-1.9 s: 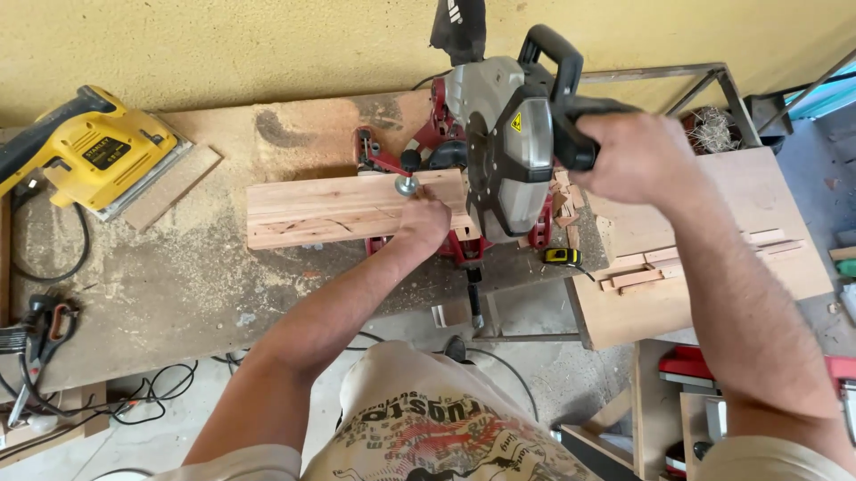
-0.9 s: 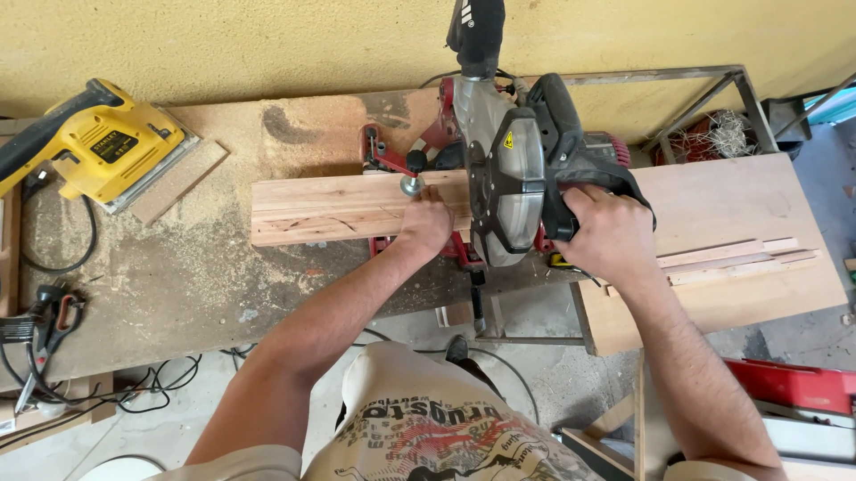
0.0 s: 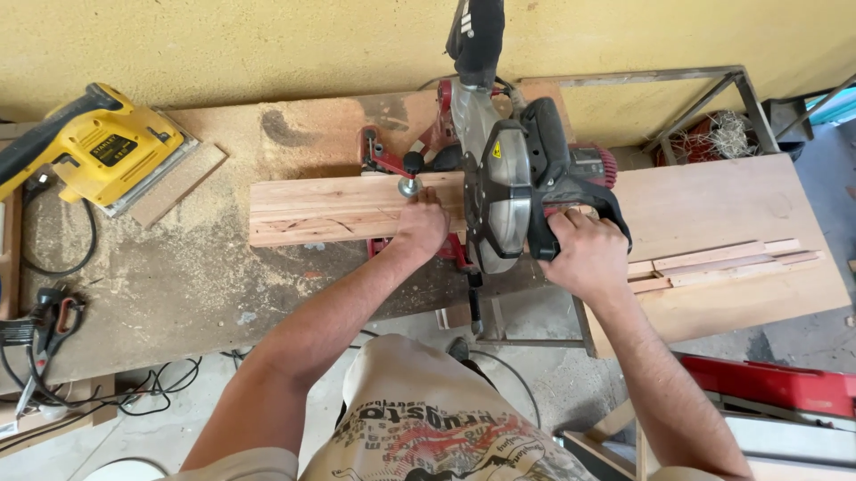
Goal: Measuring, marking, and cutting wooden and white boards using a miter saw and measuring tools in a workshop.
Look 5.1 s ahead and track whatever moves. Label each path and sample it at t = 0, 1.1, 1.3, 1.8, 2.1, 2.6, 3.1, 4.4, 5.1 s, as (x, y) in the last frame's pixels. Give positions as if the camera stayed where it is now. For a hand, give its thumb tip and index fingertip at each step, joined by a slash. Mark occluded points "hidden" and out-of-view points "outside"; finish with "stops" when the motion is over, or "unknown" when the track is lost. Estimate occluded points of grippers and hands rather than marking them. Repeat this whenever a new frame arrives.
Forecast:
red and grey miter saw head: (530, 180) (545, 78) stops
short wooden board: (361, 223) (367, 226) (372, 230) (422, 312) (483, 374) outside outside outside hidden
short wooden board: hidden hidden hidden hidden hidden outside outside outside (509, 434)
left hand: (446, 220)/(436, 211) (424, 228)/(442, 205) (422, 230)/(444, 205) (463, 308)/(487, 276) (510, 375)/(563, 356) outside outside outside (402, 464)/(403, 403)
right hand: (541, 250)/(552, 221) (481, 217)/(488, 192) (477, 234)/(480, 207) (588, 226)/(579, 227) (577, 372)/(567, 356) outside outside outside outside/(673, 479)

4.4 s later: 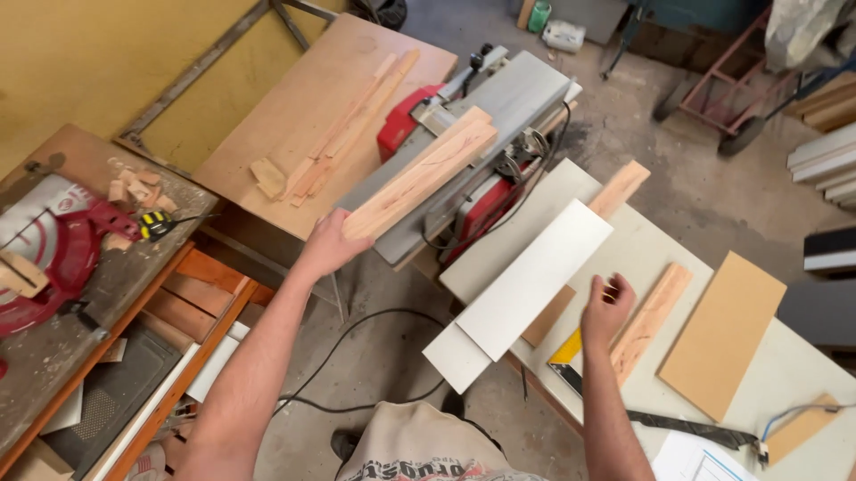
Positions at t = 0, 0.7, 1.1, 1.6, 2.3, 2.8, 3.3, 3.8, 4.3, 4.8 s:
short wooden board: (412, 178) (130, 369) (51, 363) (79, 264) outside outside outside outside stops
left hand: (375, 244)/(352, 223) (75, 476)/(60, 436) (3, 473)/outside outside outside outside outside outside (6, 308)/outside outside
right hand: (595, 278)/(616, 277) (93, 355)/(105, 285) (35, 307)/(14, 259) (129, 188)/(118, 183) (22, 286)/(11, 253) (8, 285)/outside (12, 287)/outside (12, 289)/outside (6, 280)/outside outside

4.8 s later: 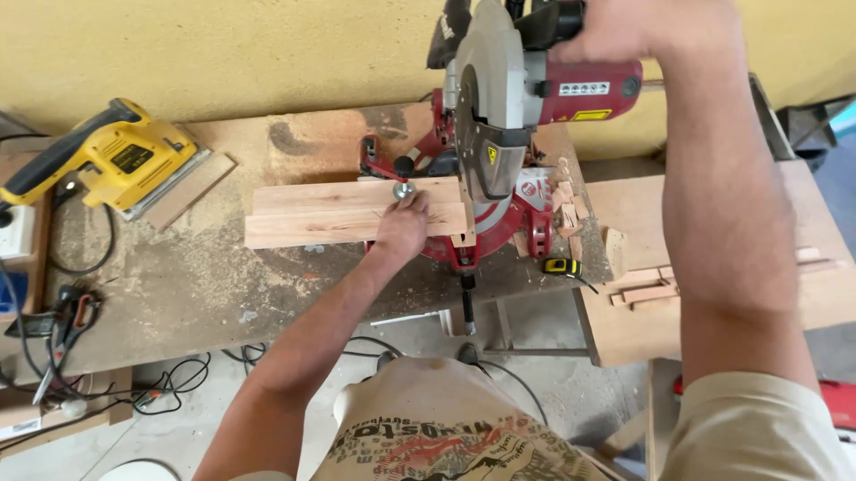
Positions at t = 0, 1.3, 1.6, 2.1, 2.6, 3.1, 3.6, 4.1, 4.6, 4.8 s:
red and grey miter saw head: (528, 88) (515, 170) (517, 175) (514, 180) (522, 145) (533, 86) stops
short wooden board: (354, 226) (351, 228) (353, 229) (351, 228) (353, 227) (355, 227) (358, 223) (359, 279) (344, 284) (365, 273)
left hand: (414, 227)/(422, 210) (423, 214)/(426, 200) (421, 216)/(425, 199) (420, 217)/(425, 199) (419, 221)/(425, 201) (416, 220)/(426, 200) (419, 222)/(431, 200) (389, 284)/(399, 249) (306, 290)/(279, 238) (289, 267)/(269, 246)
right hand: (556, 53)/(601, 47) (527, 236)/(541, 211) (524, 245)/(538, 215) (525, 256)/(534, 228) (545, 190)/(552, 156) (538, 150)/(542, 143) (504, 211)/(508, 201) (552, 227)/(550, 221) (470, 273)/(438, 303) (476, 286)/(454, 295)

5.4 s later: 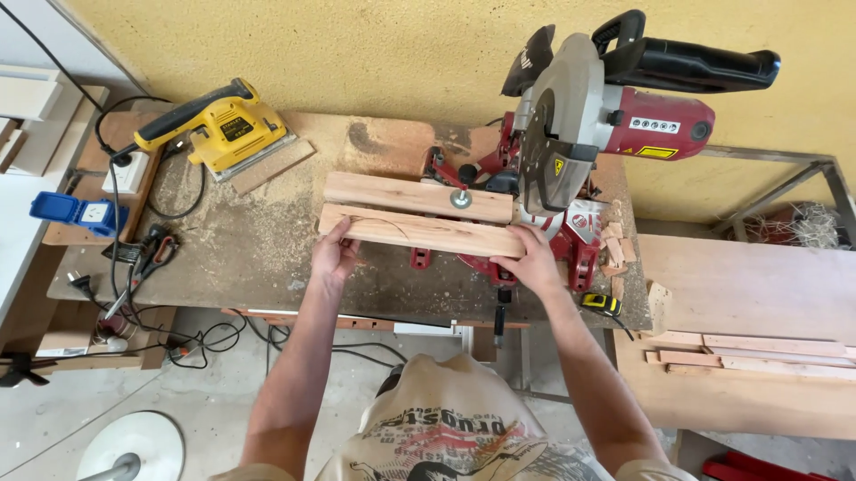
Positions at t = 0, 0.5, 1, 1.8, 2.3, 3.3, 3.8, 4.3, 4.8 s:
left hand: (348, 220)/(342, 217) (340, 208)/(308, 206) (336, 202)/(321, 194) (338, 203)/(322, 194) (342, 231)/(321, 198) stops

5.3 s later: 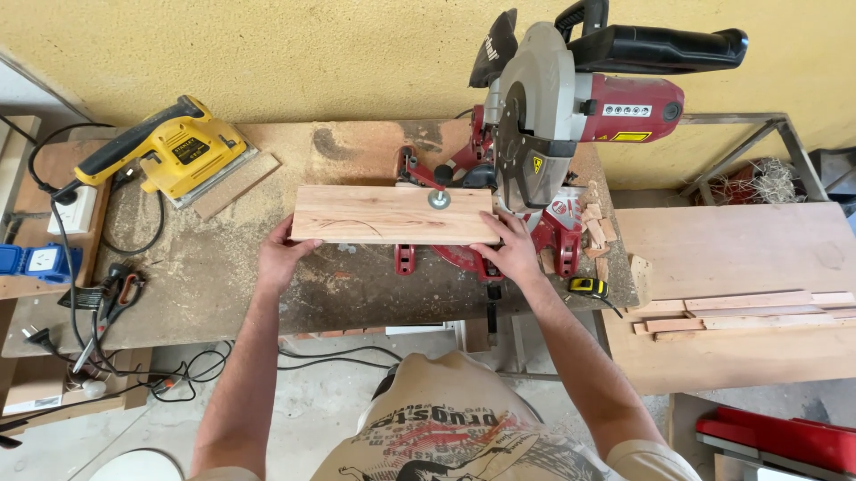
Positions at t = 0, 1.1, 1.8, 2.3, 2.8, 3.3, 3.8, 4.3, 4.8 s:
red and grey miter saw head: (579, 104) (579, 104) (579, 104) (579, 104) (577, 114) (577, 143) (559, 179) (554, 187) (552, 197)
left hand: (320, 243)/(294, 214) (323, 243)/(297, 211) (414, 248)/(409, 225) (456, 237)/(455, 218) (454, 234)/(463, 207) (454, 234)/(456, 216) (452, 237)/(449, 214) (451, 247)/(448, 218) (451, 244)/(447, 214)
right hand: (472, 246)/(483, 213) (466, 247)/(467, 217) (464, 246)/(469, 216) (487, 271)/(481, 251) (596, 89)/(630, 100) (598, 149)/(610, 142) (564, 235)/(578, 204) (560, 250)/(572, 229) (559, 251)/(564, 238)

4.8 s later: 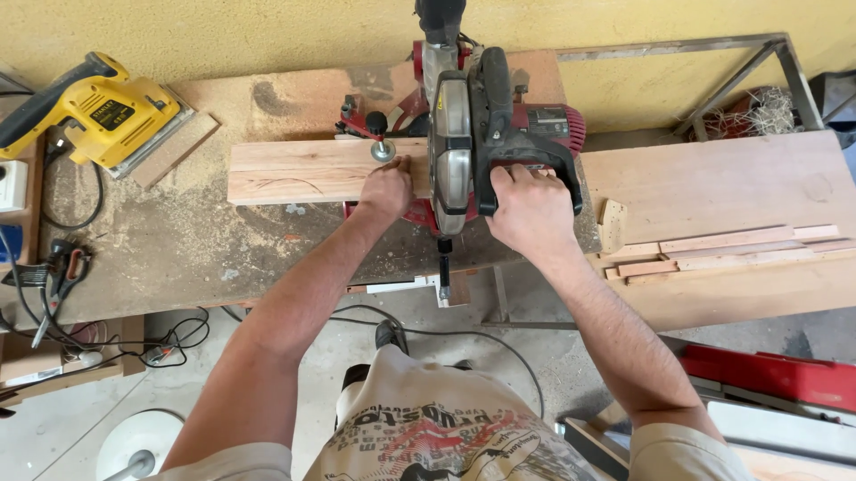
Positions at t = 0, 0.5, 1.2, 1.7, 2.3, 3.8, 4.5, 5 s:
red and grey miter saw head: (487, 139) (491, 111) (482, 48) stops
short wooden board: (337, 186) (335, 185) (337, 187) (365, 279) (565, 428) outside hidden hidden
short wooden board: hidden hidden (786, 462) (786, 462) (786, 462) (814, 443) (461, 401) (376, 328)
left hand: (406, 197)/(400, 166) (401, 188)/(405, 161) (389, 191)/(412, 170) (413, 288)/(448, 261) outside (749, 479)/(739, 447) outside/(412, 446) (279, 355)/(180, 358)
right hand: (496, 198)/(499, 184) (507, 153)/(515, 120) (482, 175)/(493, 159) (568, 204)/(570, 198) outside outside outside/(601, 434) (505, 343)/(530, 306)

